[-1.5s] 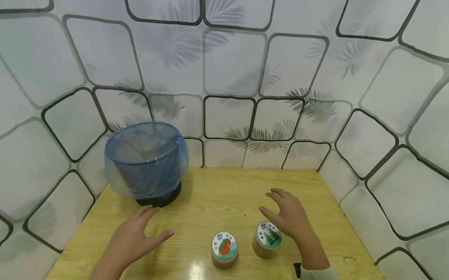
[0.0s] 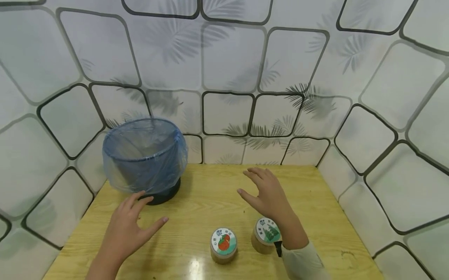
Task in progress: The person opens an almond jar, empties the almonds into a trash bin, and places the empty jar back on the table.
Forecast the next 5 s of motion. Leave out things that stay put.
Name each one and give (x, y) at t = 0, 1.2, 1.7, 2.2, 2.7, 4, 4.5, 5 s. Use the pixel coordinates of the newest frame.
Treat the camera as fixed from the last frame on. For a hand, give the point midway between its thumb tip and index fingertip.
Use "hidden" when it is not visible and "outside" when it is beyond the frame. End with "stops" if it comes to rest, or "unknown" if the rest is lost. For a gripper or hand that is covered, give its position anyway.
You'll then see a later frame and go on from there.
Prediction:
left hand: (161, 210) (162, 205) (162, 200) (159, 198) (156, 187) (133, 154) (134, 151) (135, 149)
right hand: (240, 182) (216, 169) (203, 168) (192, 162) (182, 158) (159, 148) (155, 148) (155, 148)

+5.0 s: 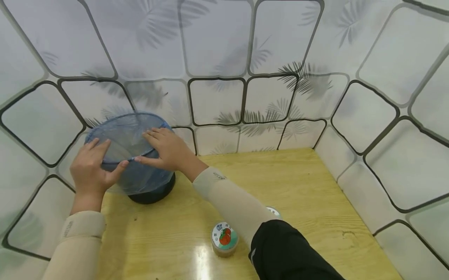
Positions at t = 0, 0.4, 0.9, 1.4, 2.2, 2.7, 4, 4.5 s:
black trash bin with blue liner: (133, 157) (133, 157) (134, 157) (134, 157) (146, 157) (154, 156) (180, 156) (190, 155)
left hand: (118, 151) (117, 151) (120, 150) (120, 150) (134, 149) (145, 148) (174, 147) (185, 147)

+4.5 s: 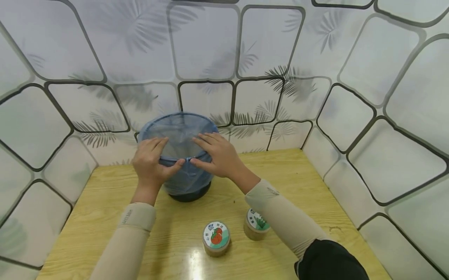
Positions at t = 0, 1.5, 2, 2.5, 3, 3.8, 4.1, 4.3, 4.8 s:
black trash bin with blue liner: (180, 156) (205, 155) (207, 155) stops
left hand: (175, 148) (204, 147) (207, 146) (204, 146) (205, 146) (200, 143) (193, 146) (187, 151) (197, 167)
right hand: (191, 149) (220, 148) (223, 149) (221, 148) (222, 148) (227, 144) (236, 154) (244, 164) (261, 182)

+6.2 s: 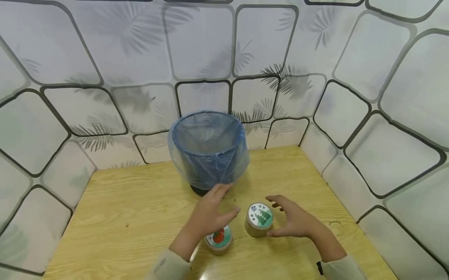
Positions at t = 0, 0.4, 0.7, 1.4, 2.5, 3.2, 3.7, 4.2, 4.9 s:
jar lid with green tree label: (260, 215) (260, 215) (260, 216) (260, 216) (261, 217) (259, 217) (256, 216) (253, 217) (249, 217)
left hand: (236, 196) (246, 204) (251, 204) (259, 213) (262, 221) (261, 218) (260, 217) (257, 214) (254, 216)
right hand: (265, 213) (264, 217) (261, 218) (259, 220) (260, 222) (257, 222) (256, 219) stops

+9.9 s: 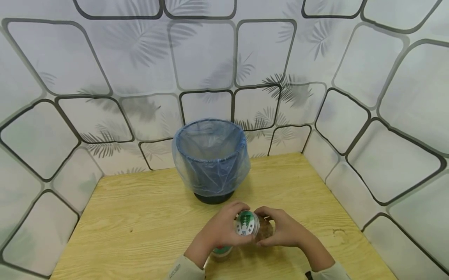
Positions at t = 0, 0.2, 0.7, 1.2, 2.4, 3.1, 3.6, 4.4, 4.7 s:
jar lid with green tree label: (246, 223) (246, 223) (245, 222) (244, 220) (245, 221) (243, 219) (238, 215) (227, 212) (222, 210)
left hand: (254, 222) (254, 223) (252, 221) (249, 221) (254, 221) (250, 219) (247, 214) (236, 210) (230, 209)
right hand: (253, 228) (252, 228) (252, 228) (252, 227) (253, 227) (253, 226) (256, 223) stops

